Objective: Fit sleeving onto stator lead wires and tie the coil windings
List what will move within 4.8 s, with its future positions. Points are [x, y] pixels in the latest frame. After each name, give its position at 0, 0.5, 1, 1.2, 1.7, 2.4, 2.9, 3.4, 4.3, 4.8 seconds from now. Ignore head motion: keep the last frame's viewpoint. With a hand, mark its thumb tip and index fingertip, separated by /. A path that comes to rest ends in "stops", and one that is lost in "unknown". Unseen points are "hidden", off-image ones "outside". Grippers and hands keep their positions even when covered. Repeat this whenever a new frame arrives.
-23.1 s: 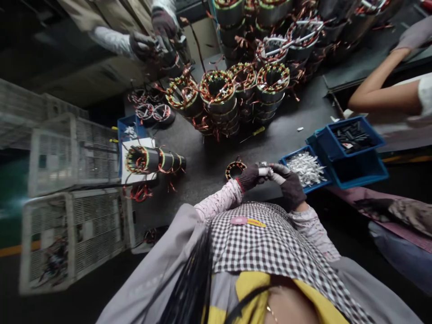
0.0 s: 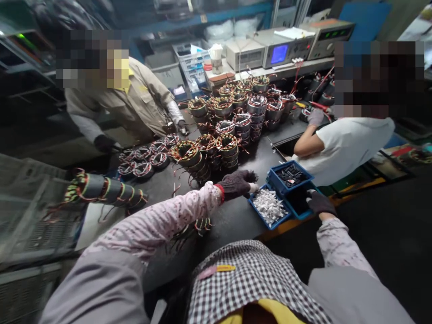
stack of copper-wound stators: [194, 221] [194, 221] [194, 221] [192, 223] [199, 222] [193, 223] [190, 229] [195, 223] [201, 221] [192, 227]
left hand: [257, 191]/[257, 183] [224, 167]/[225, 167] [157, 193]/[150, 194] [161, 217]/[159, 216] [176, 222]/[178, 215] [168, 232]/[175, 220] [166, 230]/[173, 220] [172, 225]/[177, 212] [174, 225]/[176, 214] [169, 229]/[176, 215]
right hand: [310, 197]/[306, 197] [223, 175]/[216, 163] [192, 208]/[198, 198] [203, 230]/[209, 223] [188, 228]/[197, 225] [201, 224]/[208, 218] [180, 228]/[197, 223] [201, 236]/[210, 232] [202, 224]/[206, 220] [185, 231]/[196, 214]

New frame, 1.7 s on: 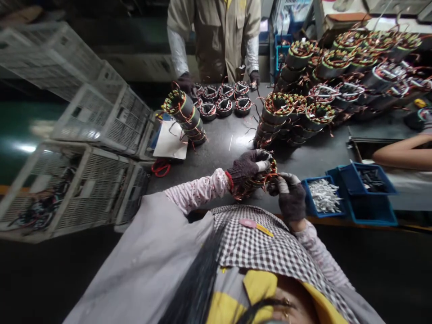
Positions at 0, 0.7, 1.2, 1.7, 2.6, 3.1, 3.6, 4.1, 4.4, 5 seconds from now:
black sleeving tube: hidden hidden hidden hidden hidden [285, 172] [275, 181] stops
left hand: [276, 167]/[270, 162] [276, 171]/[270, 165] [281, 169]/[274, 164] [273, 167]/[267, 159] [272, 168]/[264, 160] [288, 169]/[278, 160] [271, 166]/[267, 154] [271, 168]/[265, 159] [275, 170]/[267, 160] [274, 161]/[268, 155]
right hand: [277, 177]/[277, 178] [278, 179]/[278, 177] [289, 173]/[292, 176] [275, 188]/[275, 189] [272, 179]/[269, 178] [285, 178]/[288, 168] [273, 192]/[270, 190] unknown

